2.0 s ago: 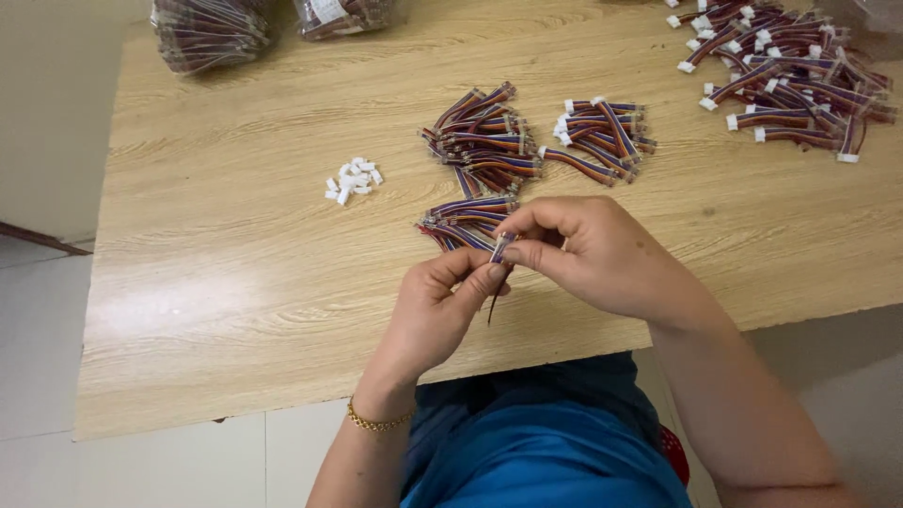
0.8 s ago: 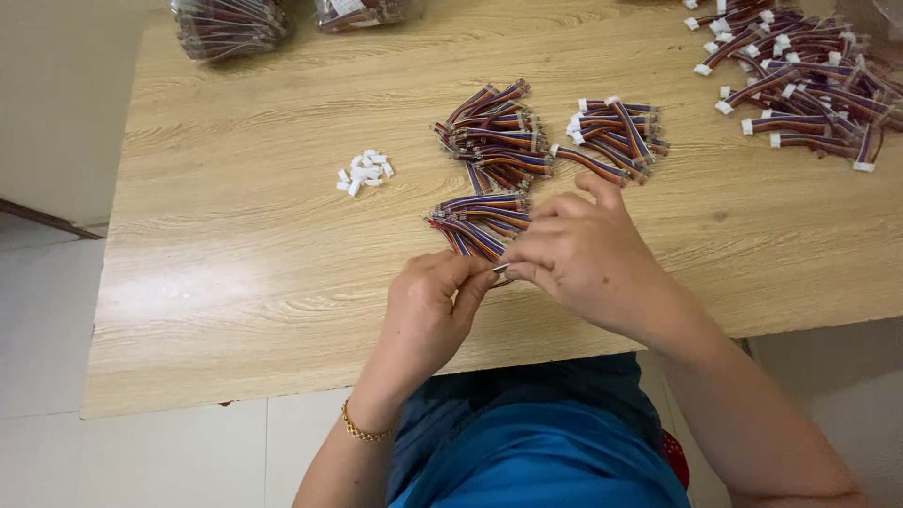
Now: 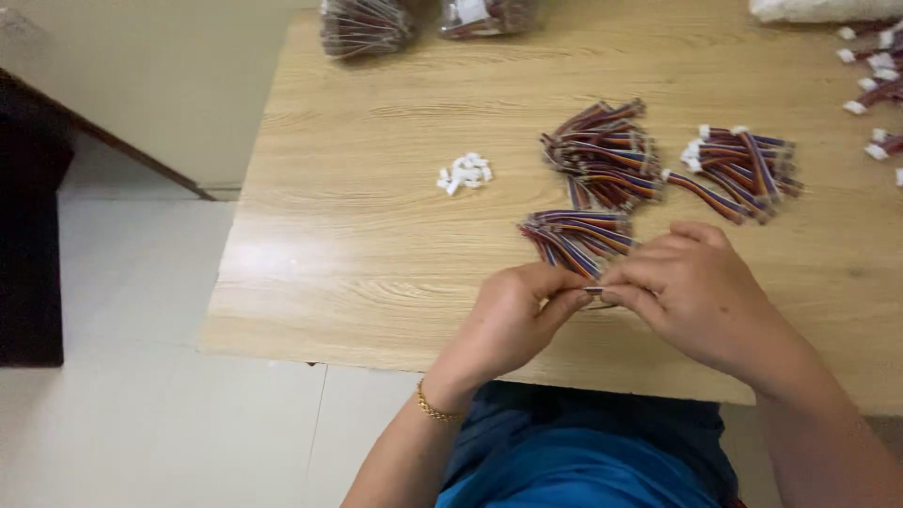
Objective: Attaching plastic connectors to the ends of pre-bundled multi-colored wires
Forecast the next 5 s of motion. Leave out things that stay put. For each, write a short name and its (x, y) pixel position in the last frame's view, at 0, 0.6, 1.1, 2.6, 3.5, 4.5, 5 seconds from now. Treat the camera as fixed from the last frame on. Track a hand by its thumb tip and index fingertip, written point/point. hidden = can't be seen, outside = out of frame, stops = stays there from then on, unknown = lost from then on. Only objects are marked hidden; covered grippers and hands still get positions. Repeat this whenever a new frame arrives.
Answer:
multi-colored ribbon wire: (598, 292) (581, 267) (587, 268) (605, 268) stops
left hand: (587, 293)/(592, 291) (482, 169)/(491, 164) (486, 170)/(480, 172) (565, 249)/(579, 232) (569, 251)/(582, 233) (574, 255)/(581, 237) (575, 258)/(581, 239)
right hand: (603, 295)/(603, 291) (586, 272)/(592, 272) (596, 273)/(602, 277) (616, 268)/(613, 281) (615, 268)/(616, 279) (623, 264)/(625, 274) (620, 262)/(623, 273)

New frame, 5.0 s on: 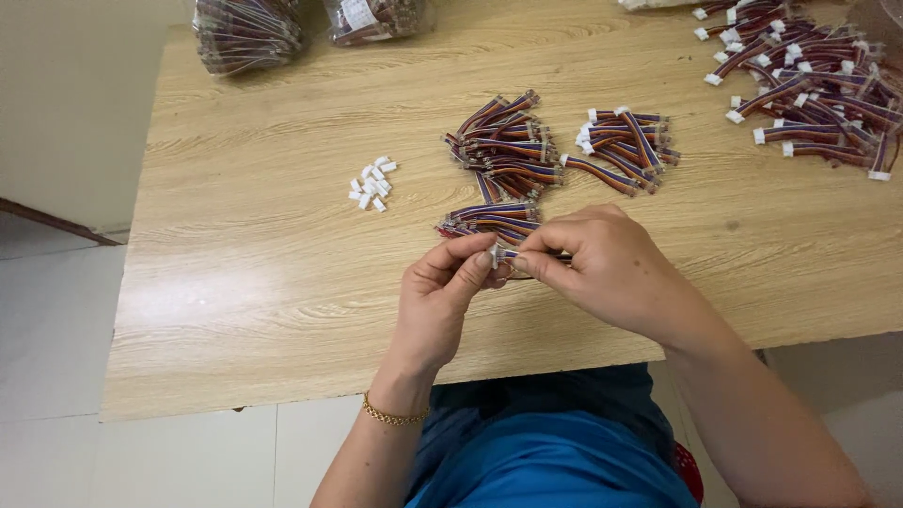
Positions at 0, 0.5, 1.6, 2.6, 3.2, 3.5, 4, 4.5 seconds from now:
left hand: (485, 256)/(490, 236) (485, 257)/(490, 238) (485, 258)/(487, 237) (486, 262)/(491, 242) (493, 264)/(498, 243) stops
right hand: (522, 255)/(526, 265) (521, 258)/(530, 266) (521, 258)/(526, 267) (522, 262)/(539, 275) (527, 264)/(541, 275) stops

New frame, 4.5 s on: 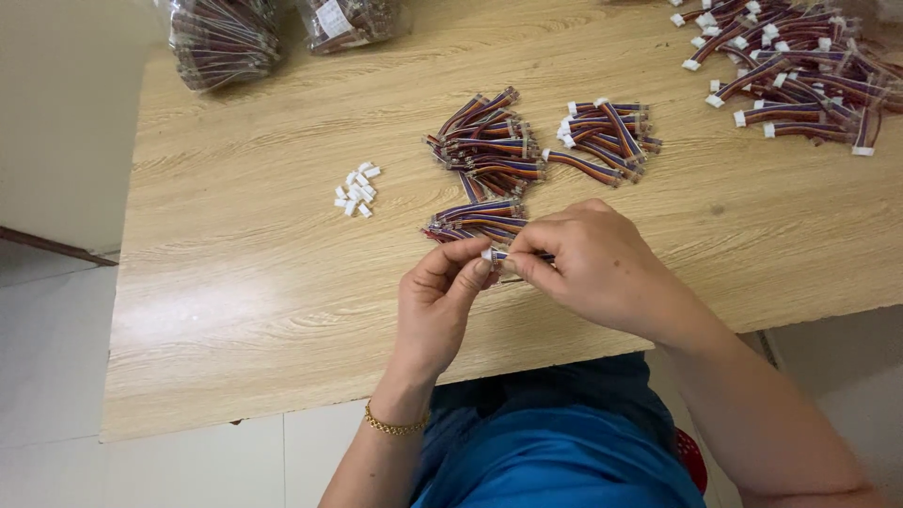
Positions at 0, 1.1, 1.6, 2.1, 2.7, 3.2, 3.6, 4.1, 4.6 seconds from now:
multi-colored ribbon wire: (504, 257) (502, 261) (500, 265) (495, 266) (508, 232) (510, 229) (492, 241) (491, 253) (492, 255)
white plastic connector: (487, 254) (491, 258) (490, 264) (488, 264) (454, 234) (458, 227) (471, 238) (473, 248) (468, 254)
left hand: (486, 261)/(487, 240) (490, 264)/(492, 244) (486, 268)/(490, 251) (486, 266)/(487, 248) (455, 248)/(466, 245) (458, 249)/(463, 254) (479, 261)/(484, 260) (472, 258)/(475, 239) (464, 262)/(472, 243)
right hand: (512, 257)/(531, 270) (511, 258)/(523, 268) (508, 261)/(525, 274) (507, 257)/(519, 267) (531, 244)/(534, 252) (531, 238)/(529, 237) (492, 257)/(498, 252) (493, 272)/(499, 272) (494, 283)/(500, 289)

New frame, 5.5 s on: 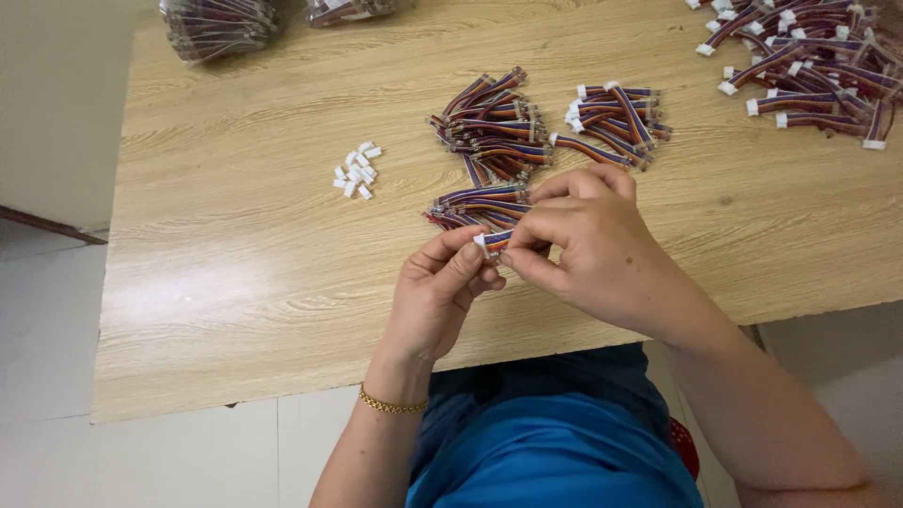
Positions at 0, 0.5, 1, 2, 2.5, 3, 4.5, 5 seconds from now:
multi-colored ribbon wire: (501, 241) (504, 240) (506, 242) (503, 239) (502, 237) (500, 232) (598, 159) (598, 159)
white plastic connector: (480, 243) (482, 241) (485, 243) (484, 244) (483, 244) (478, 237) (572, 139) (572, 139)
left hand: (476, 252)/(483, 233) (480, 250)/(484, 234) (484, 253)/(487, 234) (482, 250)/(484, 231) (483, 250)/(485, 233) (475, 245)/(479, 227) (462, 231)/(461, 206) (487, 206)/(471, 168)
right hand: (508, 252)/(518, 257) (510, 247)/(518, 255) (511, 253)/(524, 260) (511, 242)/(517, 245) (508, 245)/(515, 251) (503, 249)/(506, 250) (526, 231)/(540, 217) (529, 193)/(516, 175)

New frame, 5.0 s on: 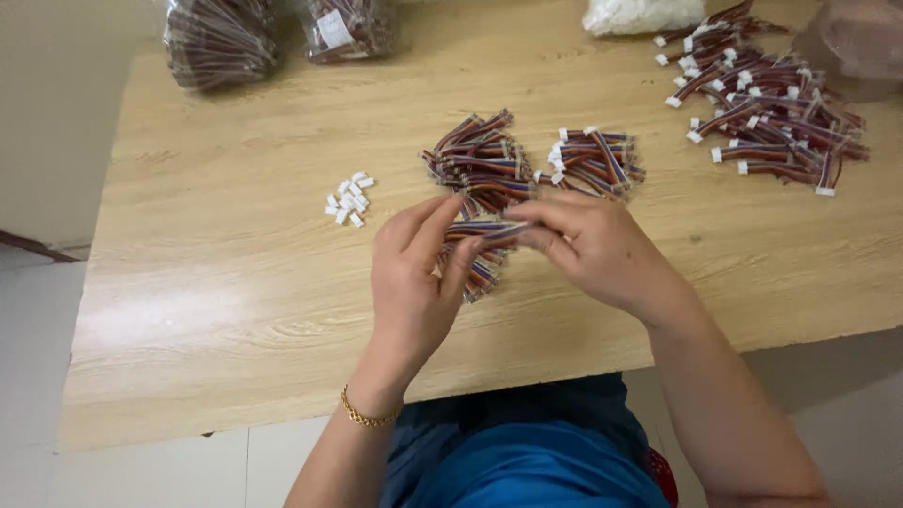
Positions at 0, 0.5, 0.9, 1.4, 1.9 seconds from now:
multi-colored ribbon wire: (491, 230) (503, 247) (518, 241) (494, 264) (482, 274)
left hand: (479, 238)/(464, 202) (503, 266)/(511, 264) (484, 259)/(495, 264) (491, 264)/(488, 273) (474, 276)/(470, 275)
right hand: (518, 227)/(506, 210) (519, 245)/(504, 218) (547, 229)/(537, 191) (499, 260)/(499, 254) (493, 277)/(492, 268)

